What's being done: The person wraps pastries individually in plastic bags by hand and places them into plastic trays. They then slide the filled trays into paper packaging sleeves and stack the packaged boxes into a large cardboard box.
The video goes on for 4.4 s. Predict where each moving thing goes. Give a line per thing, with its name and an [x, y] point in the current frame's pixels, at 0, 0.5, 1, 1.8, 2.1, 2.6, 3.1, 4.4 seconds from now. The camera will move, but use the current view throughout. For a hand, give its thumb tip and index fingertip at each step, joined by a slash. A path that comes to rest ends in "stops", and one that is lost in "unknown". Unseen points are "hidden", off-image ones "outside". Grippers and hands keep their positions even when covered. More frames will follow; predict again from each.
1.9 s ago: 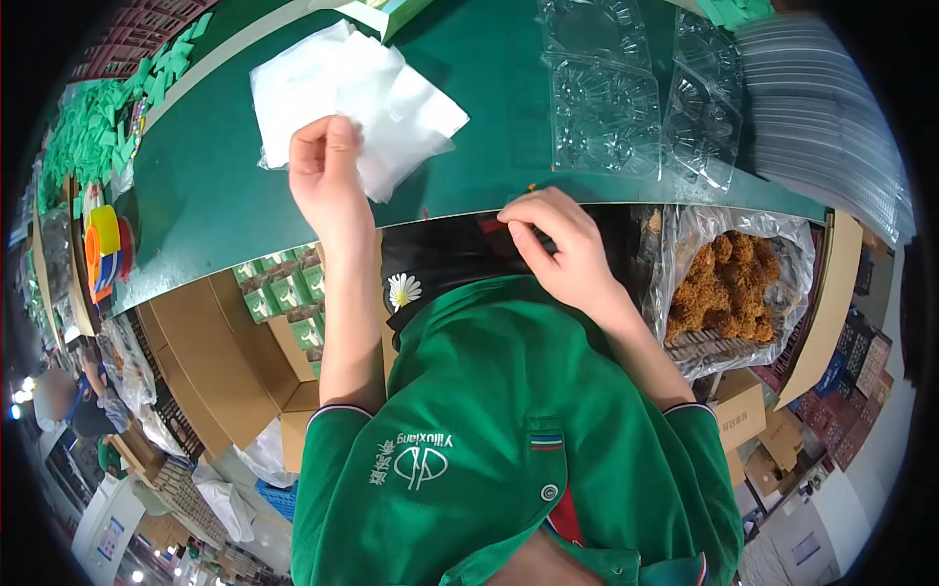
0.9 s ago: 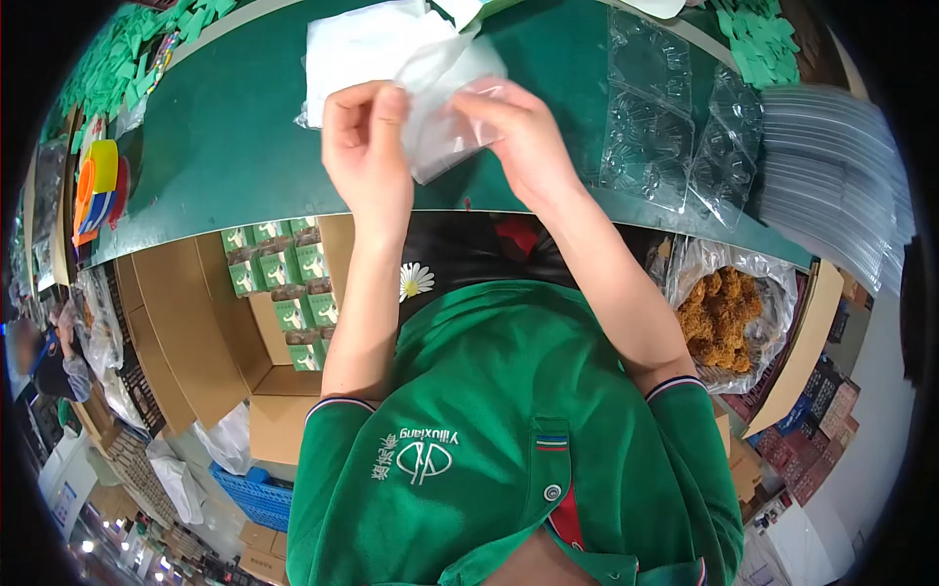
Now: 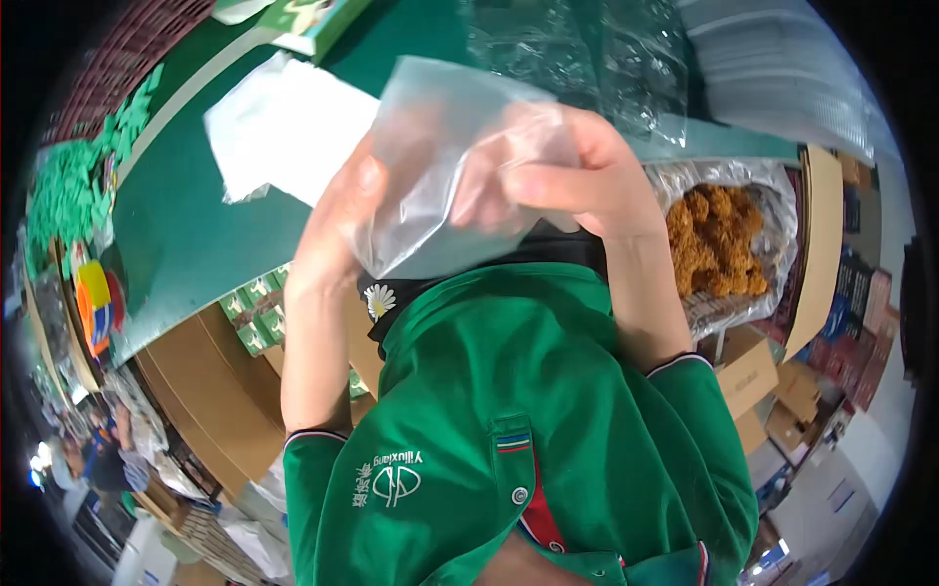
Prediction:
clear plastic bag: [455, 168] [620, 156] [724, 218] [721, 227] [682, 251] [675, 240] [677, 214] [667, 206]
left hand: [360, 147]/[411, 122] [545, 96]/[551, 95] [707, 232]/[709, 215] [684, 191]/[685, 170] [673, 213]/[682, 197] [669, 203]/[670, 190] [698, 214]/[692, 212] [644, 297]/[647, 292]
right hand: [506, 181]/[489, 178] [674, 172]/[652, 160] [723, 198]/[718, 224] [717, 243]/[730, 250] [686, 229]/[699, 234] [692, 229]/[704, 231] [644, 207]/[642, 201] [664, 215]/[662, 187]

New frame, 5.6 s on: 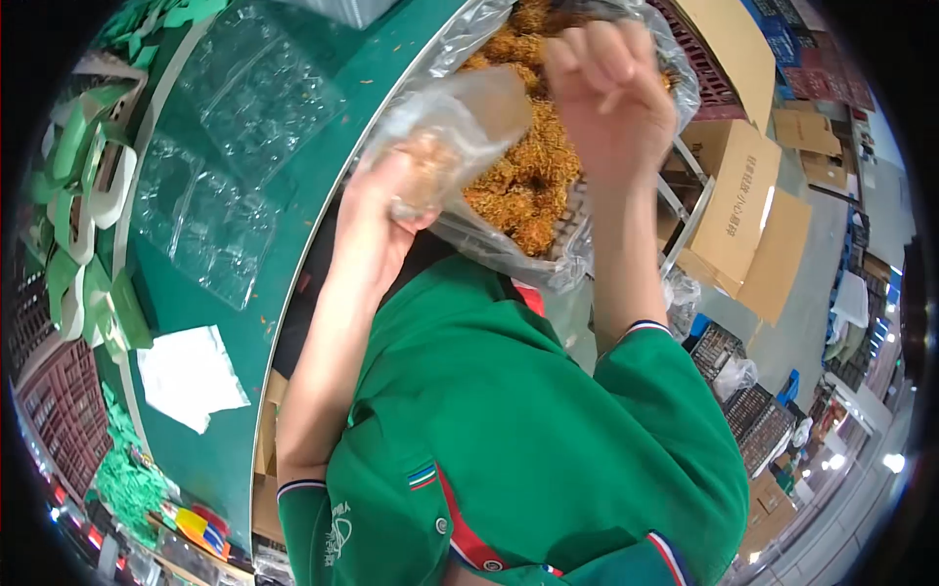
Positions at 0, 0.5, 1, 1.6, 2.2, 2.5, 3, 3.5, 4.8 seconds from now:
clear plastic bag: [443, 139] [422, 157] [337, 175] [272, 76] [271, 57] stops
round golden pastry: [423, 173] [406, 185] [335, 180] [272, 76] [271, 57] stops
left hand: [395, 145]/[425, 127] [426, 174]/[418, 165] [376, 187]/[329, 138] [284, 85]/[263, 63] [164, 355]/[155, 346] [207, 370]/[193, 367] [228, 369]/[213, 361] [248, 373]/[233, 371] [193, 420]/[206, 426]
right hand: [647, 79]/[648, 74] [417, 130]/[436, 150] [358, 126]/[360, 177] [315, 152]/[290, 150] [309, 127]/[272, 113] [291, 171]/[272, 167] [261, 269]/[247, 277] [264, 306]/[251, 314] [222, 358]/[226, 356]

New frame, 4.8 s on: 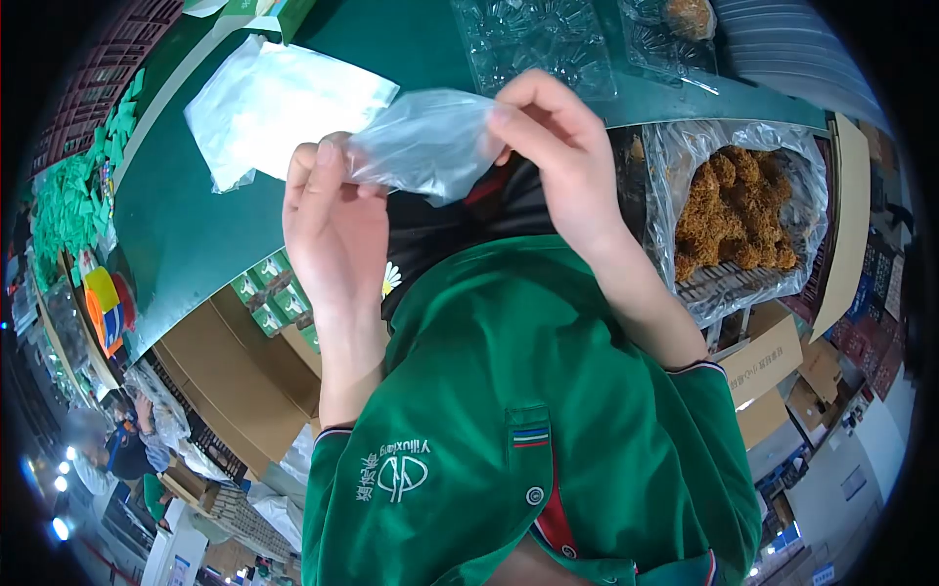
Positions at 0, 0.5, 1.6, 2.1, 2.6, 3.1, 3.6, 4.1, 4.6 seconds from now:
clear plastic bag: [425, 144] [489, 127] [759, 176] [746, 183] [741, 207] [769, 212] [692, 175] [647, 178] [616, 194]
round golden pastry: hidden hidden hidden hidden [728, 203] [770, 203] [648, 169] [628, 181] [608, 193]
left hand: [323, 144]/[331, 169] [580, 196]/[561, 196] [645, 279]/[639, 272] [643, 288]/[637, 281] [629, 293]/[621, 285] [637, 281]/[631, 275] [681, 193]/[667, 143] [666, 172]/[662, 163] [589, 211]/[646, 193]
right hand: [490, 122]/[493, 126] [478, 174]/[467, 157] [746, 165]/[751, 167] [746, 174]/[743, 183] [751, 198]/[740, 189] [786, 215]/[779, 191] [766, 176]/[774, 196] [606, 202]/[624, 108] [633, 130]/[598, 138]

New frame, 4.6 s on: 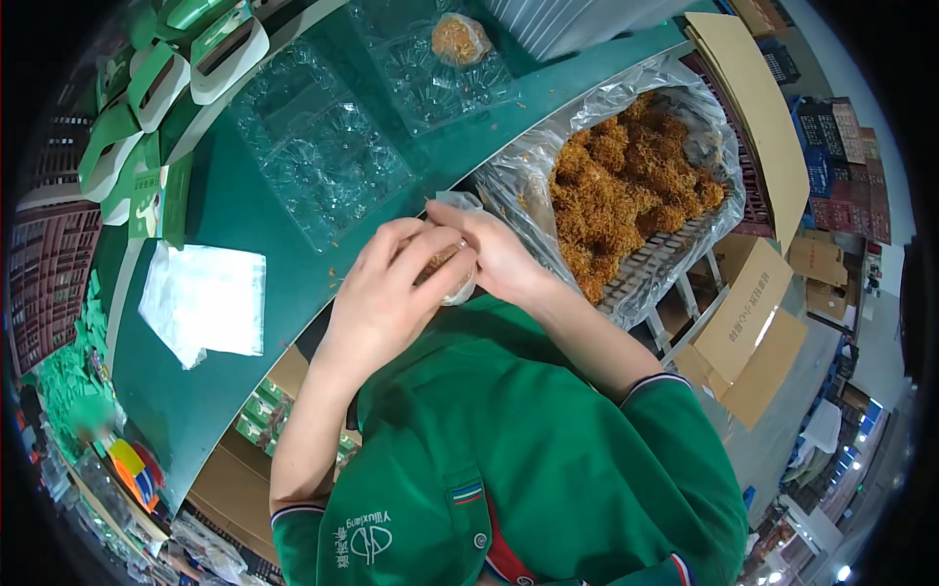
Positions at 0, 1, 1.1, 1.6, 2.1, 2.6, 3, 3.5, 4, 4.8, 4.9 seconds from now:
clear plastic bag: [452, 264] [418, 30] [417, 35] [410, 57] stops
round golden pastry: [445, 267] [418, 30] [417, 35] [410, 57] stops
clear plastic bag: hidden hidden hidden hidden hidden hidden hidden [242, 314] [231, 312] [496, 163] [641, 141]
stack of plastic bags: [204, 300] [204, 300] [204, 300] [204, 300] [204, 300] [234, 296] [226, 294] [223, 301] stops
left hand: [433, 293]/[462, 255] [427, 32]/[416, 20] [423, 43]/[416, 31] [191, 268]/[186, 250] [282, 317]/[273, 303] [295, 336]/[285, 325] [270, 318]/[261, 308] [198, 328]/[203, 325] [181, 345]/[190, 345] [454, 279]/[460, 252] [471, 287]/[481, 263]
right hand: [440, 198]/[417, 223] [448, 133]/[451, 104] [445, 132]/[447, 119] [442, 130]/[437, 121] [443, 127]/[434, 118] [443, 126]/[435, 119] [441, 127]/[433, 120] [435, 134]/[431, 101] [265, 280]/[271, 260] [473, 169]/[431, 164] [608, 128]/[601, 115]

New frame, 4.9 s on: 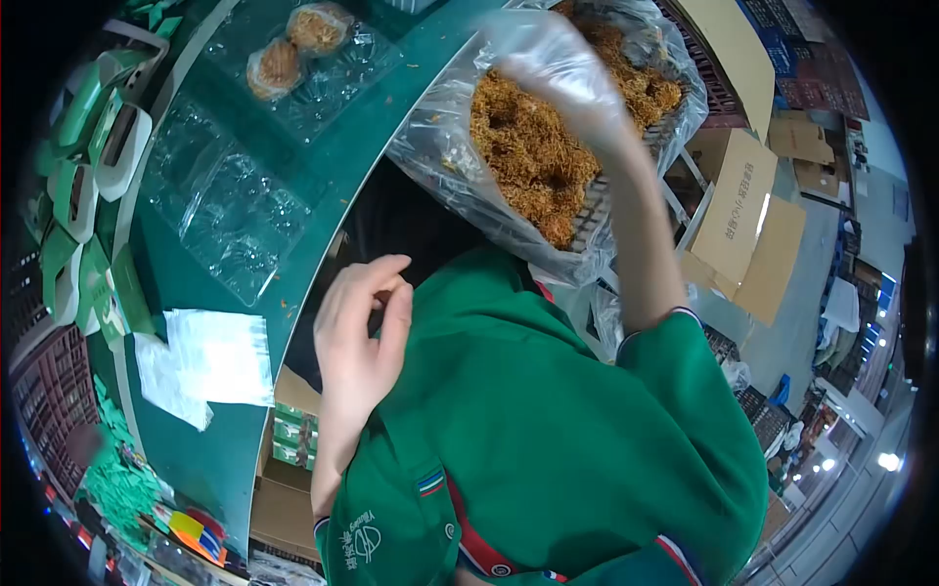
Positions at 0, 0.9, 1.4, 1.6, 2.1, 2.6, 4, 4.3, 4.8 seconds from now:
clear plastic bag: [546, 62] [566, 99] [564, 114] [552, 128] [554, 131] [542, 107] [319, 290] [322, 285] [308, 303]
round golden pastry: hidden hidden hidden hidden [536, 132] [536, 84] [324, 340] [318, 299] [307, 305]
left hand: [403, 286]/[401, 261] [420, 266]/[425, 253] [414, 271]/[421, 261] [418, 274]/[426, 264] [392, 299]/[396, 290] [400, 297]/[404, 289] [275, 311]/[340, 307] [343, 292]/[293, 276] [324, 305]/[277, 289]
right hand: [496, 61]/[490, 48] [553, 105]/[560, 105] [550, 130]/[549, 107] [539, 140]/[545, 126] [537, 138]/[545, 146] [562, 86]/[543, 91] [294, 322]/[297, 317] [296, 252]/[329, 266] [299, 271]/[301, 268]

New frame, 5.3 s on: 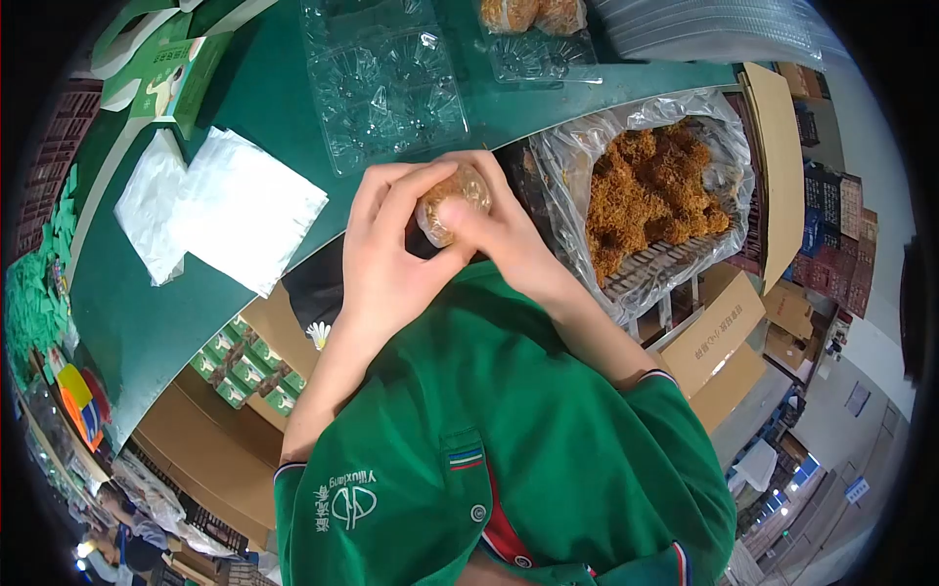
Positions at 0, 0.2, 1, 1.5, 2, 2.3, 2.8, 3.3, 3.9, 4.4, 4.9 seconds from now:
clear plastic bag: [452, 204] [489, 181] [573, 52] hidden hidden hidden hidden hidden hidden [552, 60] [552, 60]
round golden pastry: [452, 204] [489, 181] [573, 52] hidden hidden hidden hidden hidden hidden [556, 58] [556, 58]
left hand: [464, 236]/[451, 168] [469, 227]/[468, 166] [424, 233]/[430, 212] [378, 231]/[372, 186] [376, 262]/[385, 240] [375, 273]/[387, 258] [352, 257]/[357, 224] [354, 260]/[371, 244] [354, 258]/[367, 244] [263, 235]/[249, 217] [293, 241]/[283, 229]
right hand: [439, 208]/[437, 167] [456, 207]/[478, 137] [583, 27]/[584, 21] [472, 175]/[471, 163] [401, 211]/[391, 181] [415, 232]/[399, 223] [410, 248]/[397, 245] [495, 203]/[483, 198] [413, 251]/[408, 249] [393, 266]/[387, 266] [392, 276]/[387, 278]

